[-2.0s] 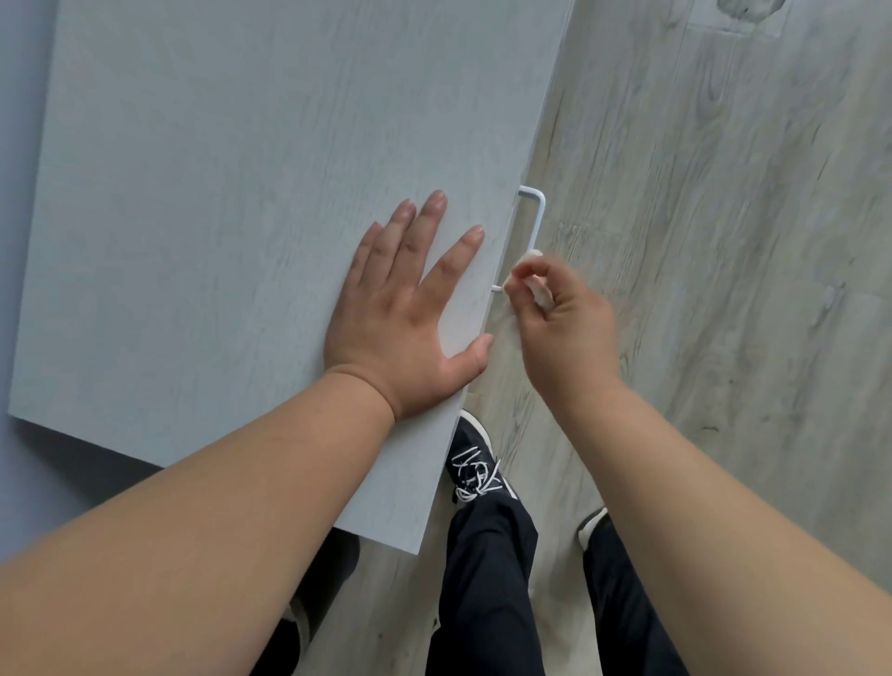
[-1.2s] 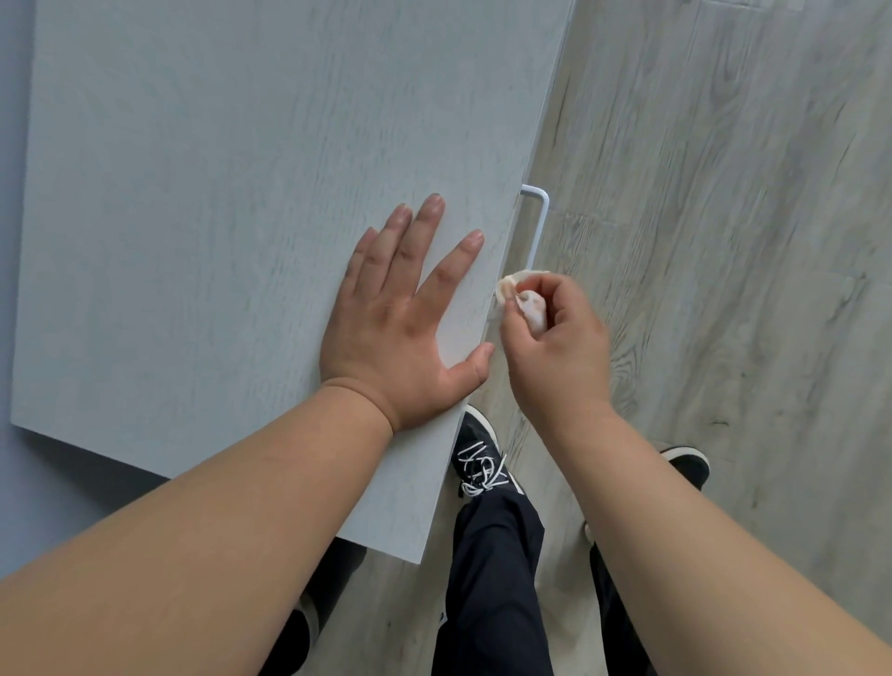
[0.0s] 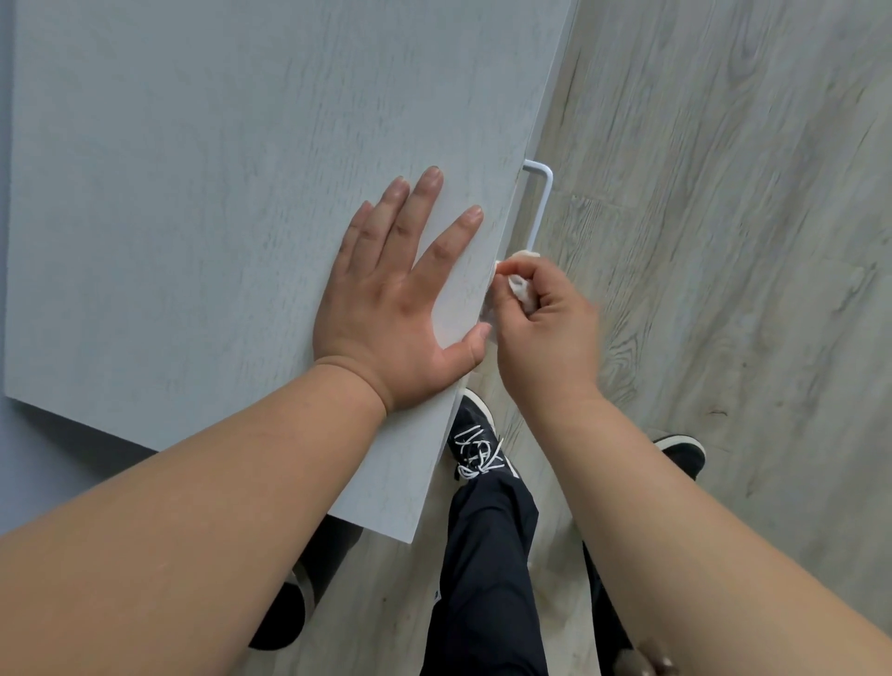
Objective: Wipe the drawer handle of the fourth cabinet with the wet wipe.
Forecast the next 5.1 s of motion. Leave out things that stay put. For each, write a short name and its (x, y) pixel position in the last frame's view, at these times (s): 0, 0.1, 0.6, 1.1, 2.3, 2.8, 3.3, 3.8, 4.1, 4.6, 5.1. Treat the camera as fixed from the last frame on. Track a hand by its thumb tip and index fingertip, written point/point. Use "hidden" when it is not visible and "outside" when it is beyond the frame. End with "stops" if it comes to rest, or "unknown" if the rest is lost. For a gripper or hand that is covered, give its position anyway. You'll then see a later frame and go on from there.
crumpled white wet wipe: (519, 289) (521, 281) (517, 273) (520, 274) (536, 278) (527, 248) (538, 275) (538, 241) (525, 270) (534, 254) (528, 273)
right hand: (502, 279)/(497, 280) (511, 274)/(506, 275) (506, 277)/(505, 275) (503, 268)/(508, 275) (510, 243)/(509, 263) (510, 269)/(511, 281) (509, 249)/(516, 269) (518, 224)/(527, 247) (513, 256)/(531, 281) (517, 240)/(516, 260) (507, 269)/(502, 280)

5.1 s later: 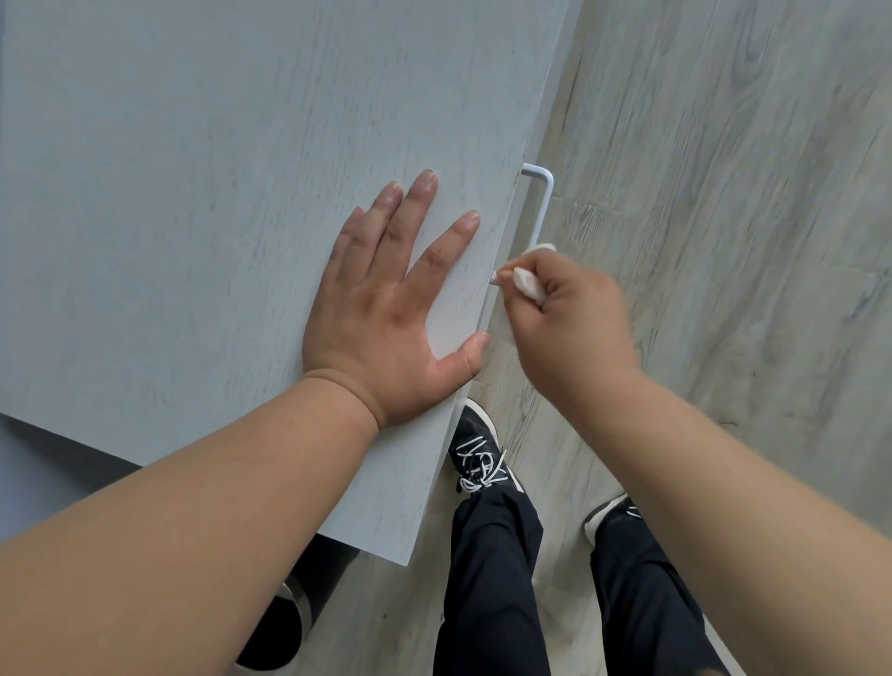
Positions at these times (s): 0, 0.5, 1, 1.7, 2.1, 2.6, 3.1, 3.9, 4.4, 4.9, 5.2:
crumpled white wet wipe: (528, 280) (542, 267) (560, 231) (571, 188) (573, 195) (570, 201) (567, 190) (563, 199) (559, 158) (555, 157) (550, 158)
left hand: (473, 326)/(458, 212) (474, 323)/(459, 210) (473, 324)/(458, 211) (473, 309)/(466, 201) (522, 185)/(506, 51) (509, 153)/(505, 47) (501, 163)/(502, 49) stops
right hand: (507, 276)/(502, 287) (517, 260)/(505, 260) (542, 215)/(552, 240) (555, 173)/(565, 201) (551, 181)/(552, 213) (554, 185)/(556, 222) (556, 163)/(551, 199) (556, 180)/(544, 165) (543, 151)/(532, 163) (540, 154)/(535, 185) (545, 153)/(547, 199)

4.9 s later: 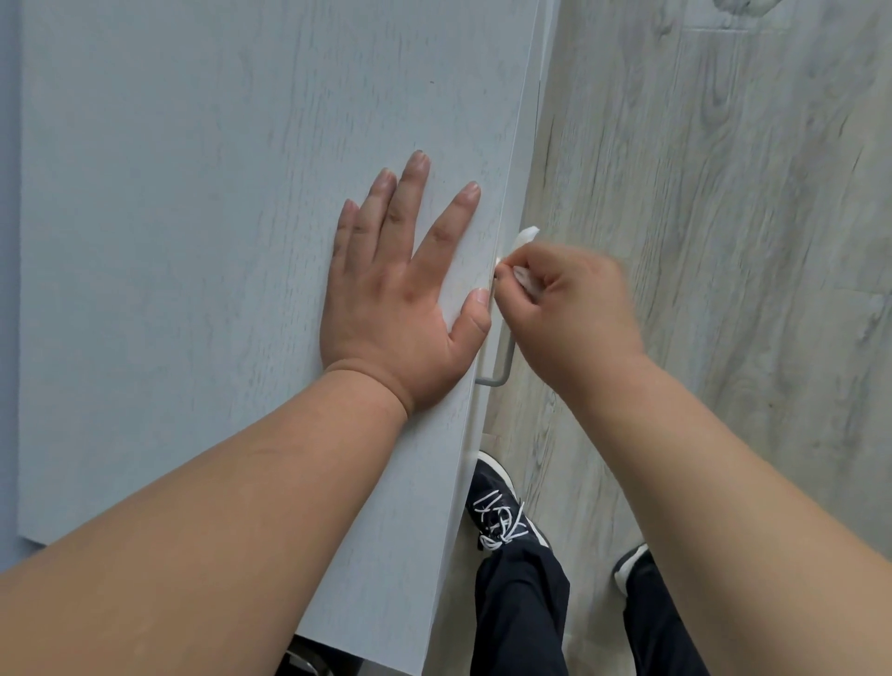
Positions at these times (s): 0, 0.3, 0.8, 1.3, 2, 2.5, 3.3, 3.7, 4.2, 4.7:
crumpled white wet wipe: (523, 265) (519, 264) (508, 289) (514, 332) (515, 356) (516, 353) (497, 395) (500, 377) (501, 370) (503, 370)
right hand: (508, 265)/(508, 290) (513, 261)/(521, 301) (520, 262)/(503, 269) (531, 307)/(506, 321) (522, 341)/(502, 349) (530, 333)/(511, 354) (494, 400)/(489, 356) (481, 391)/(486, 354) (484, 388)/(482, 344) (486, 385)/(485, 343)

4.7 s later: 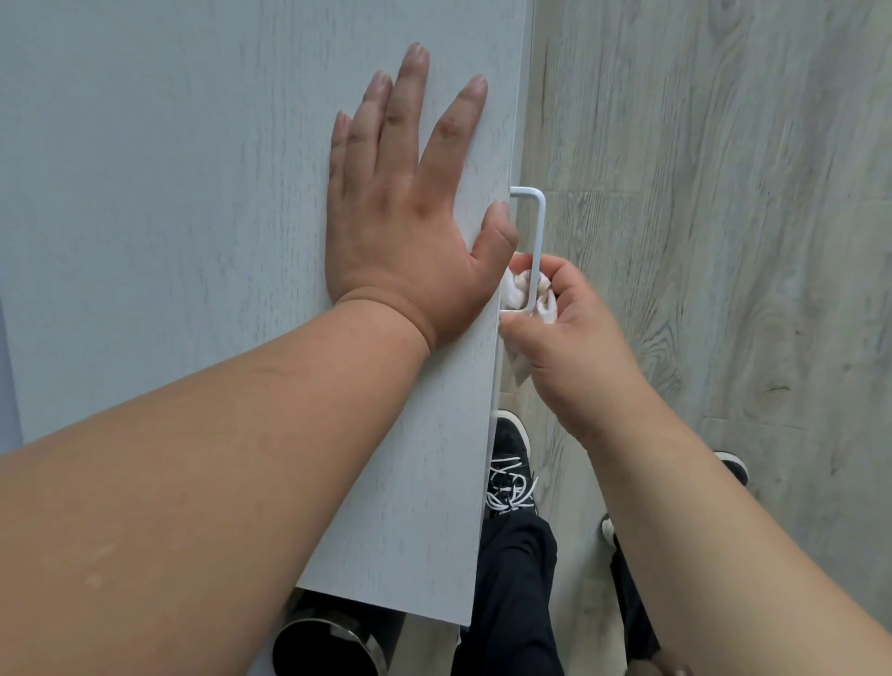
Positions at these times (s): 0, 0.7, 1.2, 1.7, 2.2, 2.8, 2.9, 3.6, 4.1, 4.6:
crumpled white wet wipe: (527, 298) (526, 299) (532, 294) (533, 265) (537, 229) (540, 226) (539, 225) (538, 203) (528, 206) (538, 198)
right hand: (509, 317)/(504, 271) (507, 313)/(507, 272) (528, 293)/(511, 243) (532, 283)/(506, 227) (534, 217)/(530, 177) (531, 235)/(528, 190) (529, 239)/(527, 192) (532, 199)/(515, 184) (512, 212)/(512, 167) (531, 195)/(536, 191)

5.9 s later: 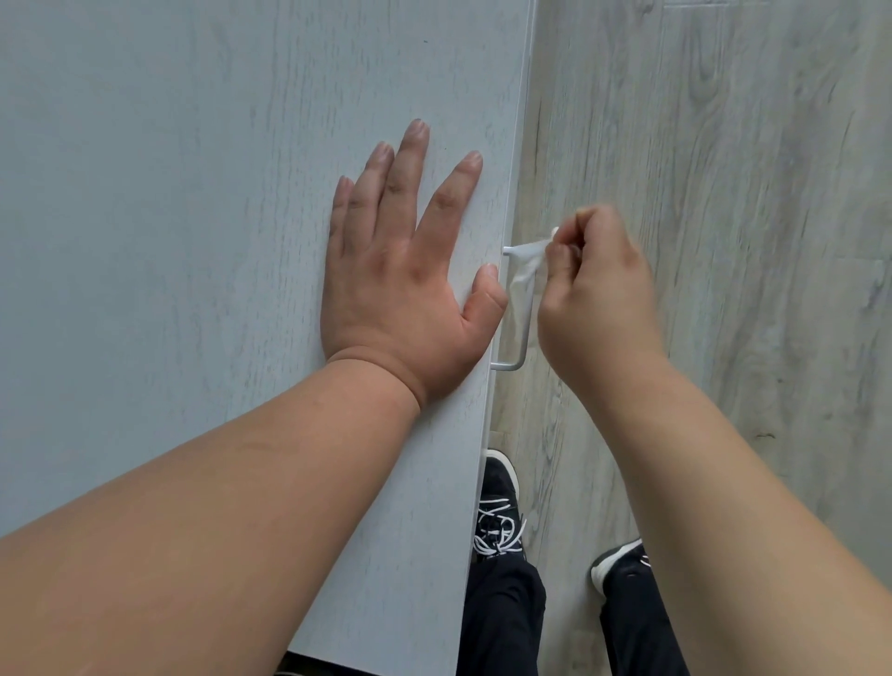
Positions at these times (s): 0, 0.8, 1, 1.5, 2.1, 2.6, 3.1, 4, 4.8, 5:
left hand: (480, 260)/(459, 154) (480, 261)/(459, 154) (479, 262)/(458, 154) (481, 262)/(457, 155) (502, 269)/(462, 152) (506, 282)/(467, 153) (521, 291)/(512, 212) (519, 248)/(489, 200) stops
right hand: (562, 249)/(562, 247) (552, 258)/(529, 244) (526, 249)/(531, 252) (534, 236)/(536, 244) (547, 263)/(550, 268) (546, 252)/(546, 256) (537, 239)/(540, 245) (546, 258)/(544, 262) (546, 254)/(543, 261) (541, 239)/(538, 241)

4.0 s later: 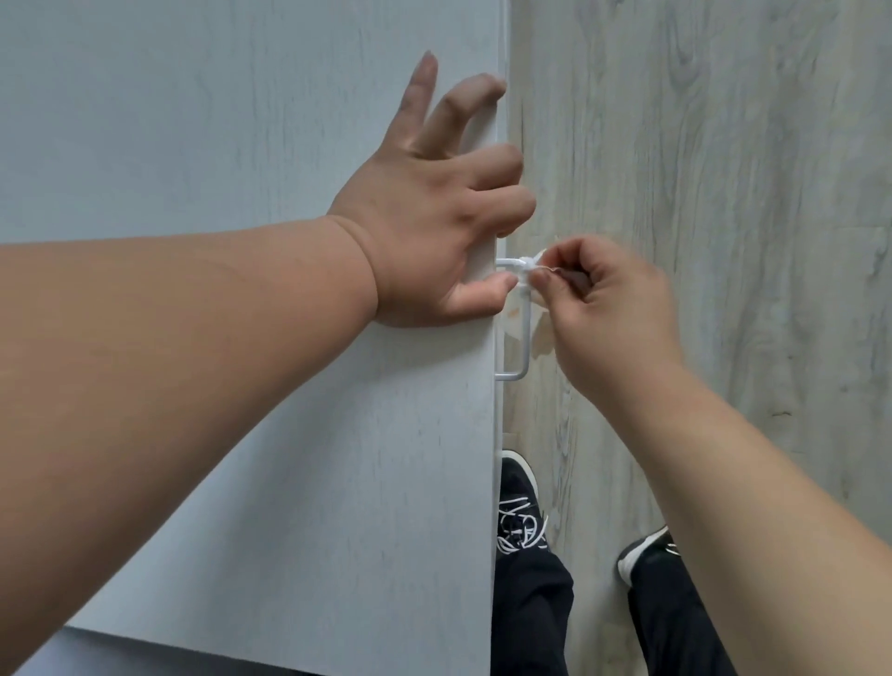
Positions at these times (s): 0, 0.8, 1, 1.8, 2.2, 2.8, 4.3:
crumpled white wet wipe: (531, 283) (532, 282) (528, 267) (522, 280) (533, 276) (542, 327) (534, 381)
left hand: (511, 260)/(477, 214) (508, 260)/(477, 216) (512, 257)/(479, 215) (512, 257)/(479, 213) (510, 255)/(476, 214) (506, 254)/(473, 213) (502, 421)/(492, 368)
right hand: (540, 265)/(538, 269) (539, 261)/(536, 268) (532, 247)/(530, 249) (531, 256)/(529, 261) (524, 261)/(535, 275) (528, 309)/(533, 322) (534, 339)/(542, 356)

